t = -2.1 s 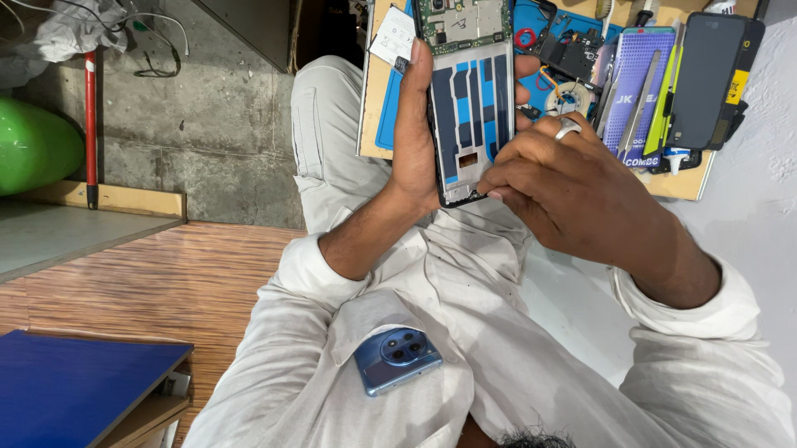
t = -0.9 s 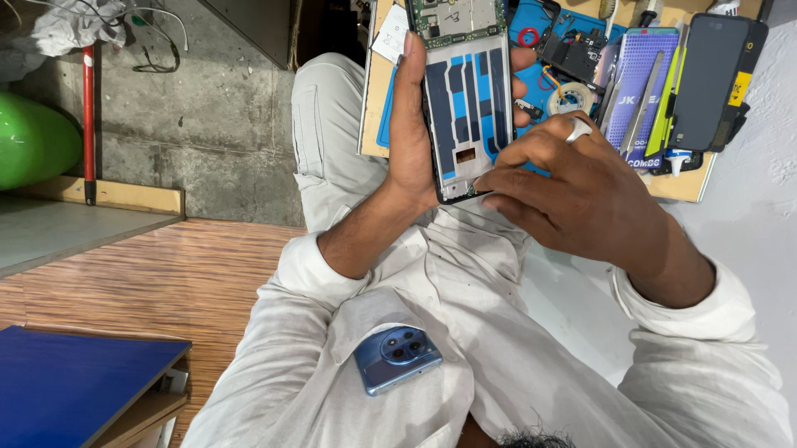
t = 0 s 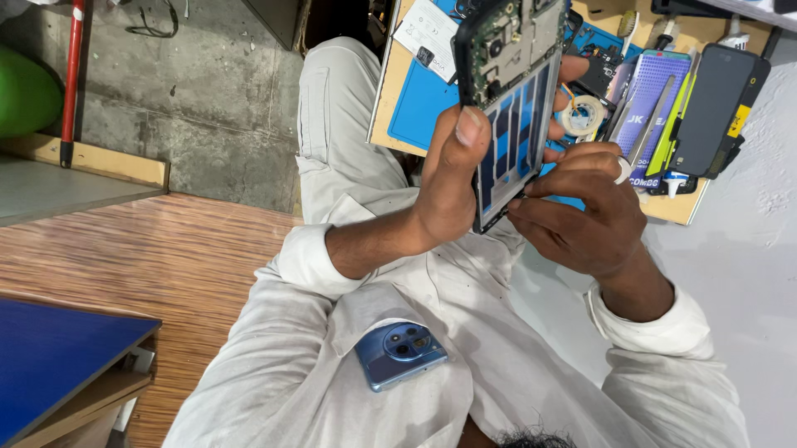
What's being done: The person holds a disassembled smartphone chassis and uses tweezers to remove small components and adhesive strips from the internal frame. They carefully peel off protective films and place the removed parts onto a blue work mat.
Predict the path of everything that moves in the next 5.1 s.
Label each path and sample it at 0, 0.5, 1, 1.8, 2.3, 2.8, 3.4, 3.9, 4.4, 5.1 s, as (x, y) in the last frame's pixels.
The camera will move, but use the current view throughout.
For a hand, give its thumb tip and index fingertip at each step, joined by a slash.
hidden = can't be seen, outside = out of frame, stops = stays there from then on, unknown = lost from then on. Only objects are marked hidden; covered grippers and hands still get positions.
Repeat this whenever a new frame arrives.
smartphone chassis with green motherboard and blue strips: (514, 106) (518, 105) (380, 146) (358, 141) (354, 131) (364, 121) (361, 118) (371, 119) (389, 122) (402, 123)
small green circuit board with black cable: (513, 203) (519, 197) (439, 200) (417, 192) (416, 182) (426, 175) (428, 171) (433, 173) (438, 183) (450, 187)
left hand: (465, 125)/(554, 86) (482, 144)/(542, 76) (316, 143)/(416, 115) (293, 141)/(388, 111) (286, 136)/(383, 100) (294, 116)/(396, 85) (291, 120)/(394, 82) (301, 114)/(402, 81) (324, 102)/(425, 83) (338, 101)/(440, 91)
right hand: (502, 204)/(518, 209) (506, 199)/(519, 203) (433, 218)/(430, 213) (426, 228)/(432, 218) (427, 228)/(429, 221) (430, 232)/(439, 224) (529, 172)/(539, 170) (561, 163)/(571, 168) (444, 217)/(460, 185) (436, 211)/(446, 189)

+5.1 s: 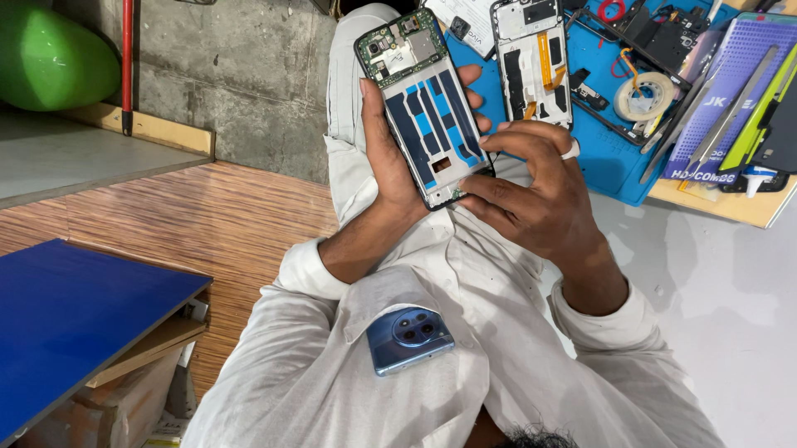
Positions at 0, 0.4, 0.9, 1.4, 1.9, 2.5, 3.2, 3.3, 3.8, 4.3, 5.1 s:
smartphone chassis with green motherboard and blue strips: (423, 109) (448, 106) (454, 112) (457, 112) (463, 107) (397, 99) stops
small green circuit board with black cable: (472, 182) (486, 190) (501, 206) (502, 213) (516, 196) (587, 116) (529, 130) stops
left hand: (355, 86)/(468, 72) (385, 113)/(486, 74) (383, 114)/(507, 81) (387, 105)/(510, 85) (393, 66)/(526, 81) (341, 70)/(444, 63) (347, 79)/(444, 72) (348, 80)/(445, 73) (346, 80)/(443, 74) (346, 79)/(444, 73) (351, 77)/(450, 72)
right hand: (457, 206)/(467, 184) (479, 214)/(492, 196) (482, 218)/(497, 224) (488, 216)/(508, 215) (521, 198)/(525, 194) (596, 117)/(594, 117) (546, 133)/(544, 127) (546, 134)/(544, 126) (542, 135)/(535, 127) (535, 146)/(534, 131) (549, 131)/(538, 124)

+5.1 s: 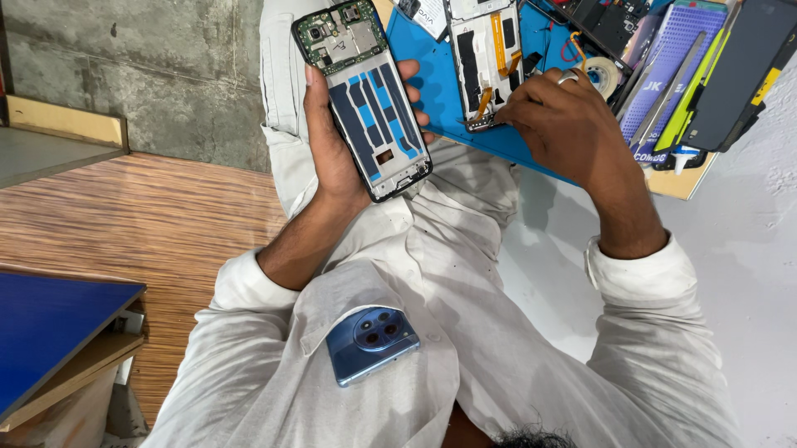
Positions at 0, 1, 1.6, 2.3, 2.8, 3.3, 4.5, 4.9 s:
smartphone chassis with green motherboard and blue strips: (362, 100) (362, 100) (360, 100) (360, 97) (360, 97) (364, 99) (373, 99) (392, 99)
small green circuit board with black cable: (489, 121) (488, 120) (505, 112) (491, 113) (505, 113) (499, 111) (543, 105) (572, 148)
left hand: (301, 75)/(411, 66) (300, 76)/(411, 67) (299, 75)/(407, 65) (298, 71)/(408, 64) (295, 70)/(408, 62) (299, 71)/(410, 63) (296, 72)/(429, 65) (309, 62)/(455, 69)
right hand: (512, 124)/(501, 117) (499, 132)/(497, 120) (527, 126)/(534, 107) (503, 115)/(511, 113) (546, 120)/(559, 90) (518, 108)/(516, 96) (559, 105)/(565, 103) (588, 143)/(605, 141)

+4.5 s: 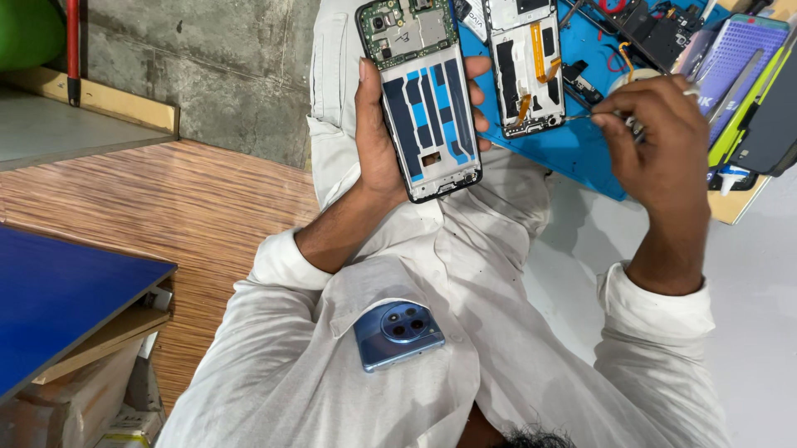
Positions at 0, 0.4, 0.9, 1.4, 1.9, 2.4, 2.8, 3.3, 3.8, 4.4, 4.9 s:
smartphone chassis with green motherboard and blue strips: (421, 97) (440, 98) (449, 99) (446, 97) (447, 102) (451, 103) (433, 112) (410, 125) (438, 105) (435, 105) (423, 127)
small green circuit board with black cable: (583, 118) (613, 158) (472, 195) (474, 192) (476, 195) (475, 202) (456, 211) (437, 211) (461, 184) (489, 188) (497, 202)
left hand: (353, 66)/(477, 69) (367, 57)/(503, 73) (385, 50)/(511, 78) (383, 49)/(512, 71) (379, 56)/(510, 78) (386, 59)/(514, 80) (361, 83)/(488, 99) (343, 92)/(456, 105) (409, 112)/(465, 99) (472, 191)/(489, 132) (471, 207)/(468, 120)
right hand: (600, 119)/(606, 117) (630, 153)/(647, 153) (490, 201)/(490, 186) (505, 197)/(493, 178) (484, 218)/(499, 183) (488, 210)/(499, 192) (472, 220)/(481, 200) (449, 219)/(457, 196) (471, 191)/(478, 174) (479, 202)/(509, 194) (509, 215)/(541, 186)

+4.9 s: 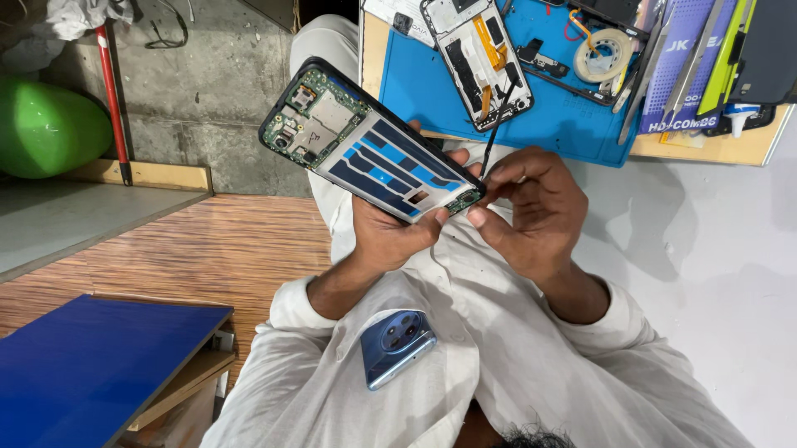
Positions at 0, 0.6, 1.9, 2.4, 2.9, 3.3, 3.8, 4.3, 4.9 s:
smartphone chassis with green motherboard and blue strips: (371, 146) (375, 156) (393, 119) (378, 131) (373, 139) (371, 150) (372, 155) (367, 147) (392, 145)
small green circuit board with black cable: (463, 200) (462, 212) (459, 190) (465, 188) (464, 192) (469, 190) (469, 193) (467, 189) (483, 170)
left hand: (442, 209)/(413, 129) (450, 226)/(436, 167) (442, 189)/(442, 155) (446, 199)/(446, 170) (454, 205)/(448, 160) (462, 202)/(440, 162) (466, 201)/(455, 180) (454, 200)/(438, 165) (462, 193)/(464, 171)
right hand: (472, 212)/(499, 176) (481, 198)/(493, 186) (477, 165)/(488, 155) (485, 177)/(483, 164) (478, 182)/(484, 171) (477, 192)/(486, 174) (480, 190)/(488, 177) (475, 189)/(479, 169) (493, 167)/(493, 145)

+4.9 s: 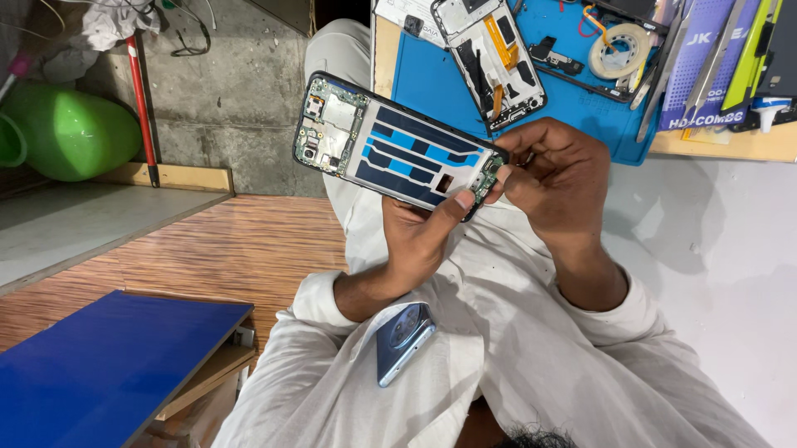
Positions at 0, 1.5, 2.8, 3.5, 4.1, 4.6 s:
smartphone chassis with green motherboard and blue strips: (398, 147) (420, 208) (488, 198) (505, 188) (497, 228) (492, 228)
small green circuit board with black cable: (489, 171) (516, 173) (509, 147) (496, 171) (484, 191) (475, 190)
left hand: (468, 194)/(469, 172) (492, 251)/(480, 186) (498, 161)/(497, 125) (489, 202)/(480, 189) (491, 199)/(492, 172) (486, 195)/(487, 176)
right hand: (500, 167)/(500, 146) (523, 158)/(501, 132) (528, 145)/(544, 84) (513, 214)/(546, 193) (512, 200)/(522, 174) (502, 198)/(513, 175)

